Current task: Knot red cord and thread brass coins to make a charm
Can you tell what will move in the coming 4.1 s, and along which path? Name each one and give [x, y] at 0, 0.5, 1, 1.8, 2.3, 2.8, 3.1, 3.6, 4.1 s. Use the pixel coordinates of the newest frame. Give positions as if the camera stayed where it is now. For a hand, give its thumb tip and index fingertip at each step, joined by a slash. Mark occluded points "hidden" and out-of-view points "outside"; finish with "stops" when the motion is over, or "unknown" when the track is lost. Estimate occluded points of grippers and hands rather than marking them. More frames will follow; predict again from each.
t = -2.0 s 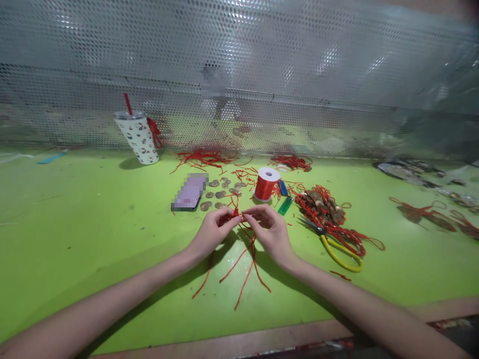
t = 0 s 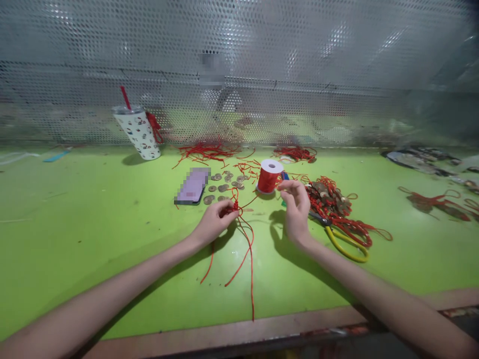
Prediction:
knotted red cord with loop and tails: [237, 208] [243, 210] [246, 205] [243, 211] [244, 207] [244, 207] [243, 207] [245, 208] [255, 206]
left hand: [241, 212]/[234, 218] [247, 216]/[245, 216] [238, 204]/[237, 208] [248, 216]/[240, 219] [244, 209]/[243, 213] [245, 208]/[243, 213] [245, 208]/[242, 213] [245, 210]/[242, 214] [259, 251]/[255, 258]
right hand: [282, 192]/[282, 189] [246, 212]/[245, 209] [247, 208]/[247, 212] [246, 210]/[248, 216] [248, 206]/[250, 213] [249, 206]/[252, 213] [249, 206]/[253, 213] [245, 210]/[246, 214] [254, 199]/[259, 205]

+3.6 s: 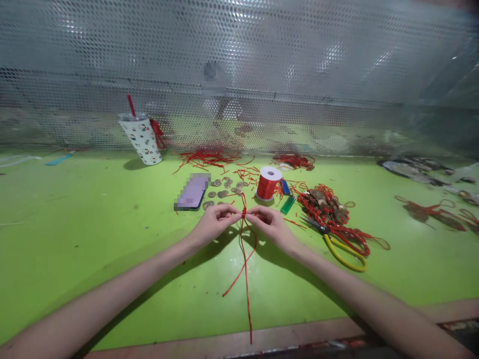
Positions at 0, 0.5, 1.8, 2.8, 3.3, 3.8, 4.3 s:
knotted red cord with loop and tails: [244, 213] [254, 212] [244, 214] [241, 213] [241, 216] stops
left hand: [245, 216]/[241, 220] [257, 258]/[254, 265] [248, 220]/[244, 218] [241, 215]/[240, 214] [243, 217]/[240, 219] [245, 223]/[242, 223] [243, 221]/[240, 219]
right hand: [245, 216]/[245, 220] [253, 205]/[258, 211] [246, 217]/[249, 212] [244, 220]/[244, 222] [249, 220]/[251, 224] [250, 222]/[249, 224] [243, 223]/[245, 223]

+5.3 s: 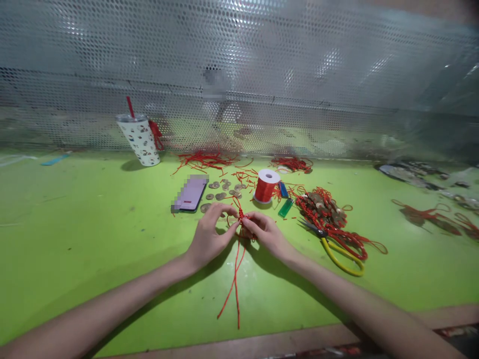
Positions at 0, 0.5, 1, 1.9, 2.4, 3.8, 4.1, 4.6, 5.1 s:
knotted red cord with loop and tails: [241, 216] [242, 216] [241, 217] [251, 212] [243, 217] [240, 214] [238, 216] [246, 222] [242, 216]
left hand: [237, 220]/[236, 216] [237, 221]/[242, 209] [238, 220]/[241, 210] [204, 230]/[203, 232] [244, 232]/[245, 220] [244, 218]/[239, 220] [245, 220]/[237, 225] [251, 229]/[246, 233] [246, 223]/[243, 221]
right hand: [241, 219]/[241, 225] [241, 219]/[240, 224] [240, 223]/[241, 223] [250, 210]/[252, 214] [242, 223]/[243, 225] [250, 211]/[255, 215] [247, 216]/[250, 221] [243, 218]/[246, 224] [248, 213]/[249, 222]

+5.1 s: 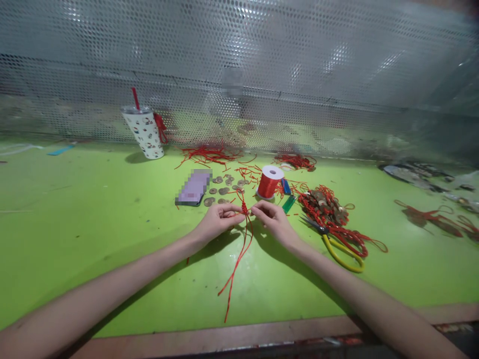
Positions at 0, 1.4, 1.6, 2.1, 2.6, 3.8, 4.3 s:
knotted red cord with loop and tails: [245, 210] [243, 209] [242, 209] [243, 210] [254, 205] [243, 212] [242, 213]
right hand: [250, 208]/[251, 217] [242, 218]/[242, 216] [241, 222]/[242, 223] [242, 217]/[244, 226] [252, 204]/[254, 216] [250, 210]/[247, 214] [248, 215]/[253, 207]

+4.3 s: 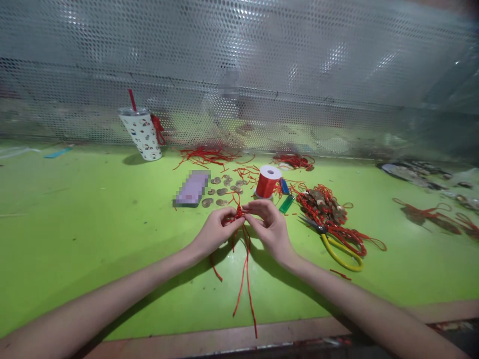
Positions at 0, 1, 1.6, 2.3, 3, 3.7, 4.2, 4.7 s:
left hand: [248, 218]/[242, 224] [246, 219]/[240, 220] [246, 220]/[239, 224] [238, 214]/[232, 217] [239, 215]/[232, 220] [240, 212]/[239, 214] [237, 212]/[237, 214] [242, 216]/[242, 216]
right hand: [246, 216]/[251, 207] [245, 220]/[243, 220] [250, 218]/[250, 217] [273, 195]/[274, 198] [254, 207]/[254, 212] [245, 212]/[244, 217] [245, 213]/[246, 218] [245, 214]/[247, 220]

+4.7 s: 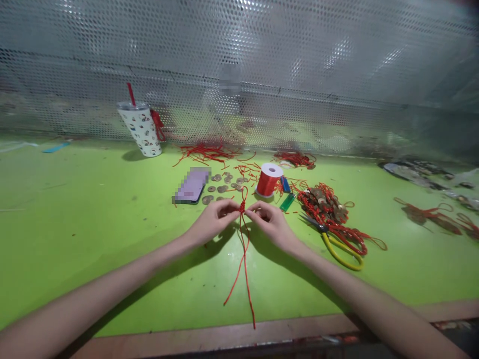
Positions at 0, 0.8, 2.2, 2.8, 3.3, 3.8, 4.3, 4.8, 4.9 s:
knotted red cord with loop and tails: [242, 209] [256, 202] [248, 194] [252, 207] [249, 214] stops
left hand: [243, 213]/[242, 214] [244, 224]/[240, 233] [246, 204]/[248, 216] [248, 254]/[253, 264] [256, 269]/[242, 265] [255, 217]/[255, 223] [256, 215]/[256, 221] [253, 208]/[250, 213] [253, 208]/[250, 212]
right hand: [245, 212]/[247, 218] [255, 200]/[260, 209] [247, 181]/[250, 193] [248, 194]/[252, 200] [246, 205]/[249, 213] [247, 204]/[248, 212] [246, 202]/[248, 208] [241, 195]/[243, 201] [241, 194]/[242, 201]

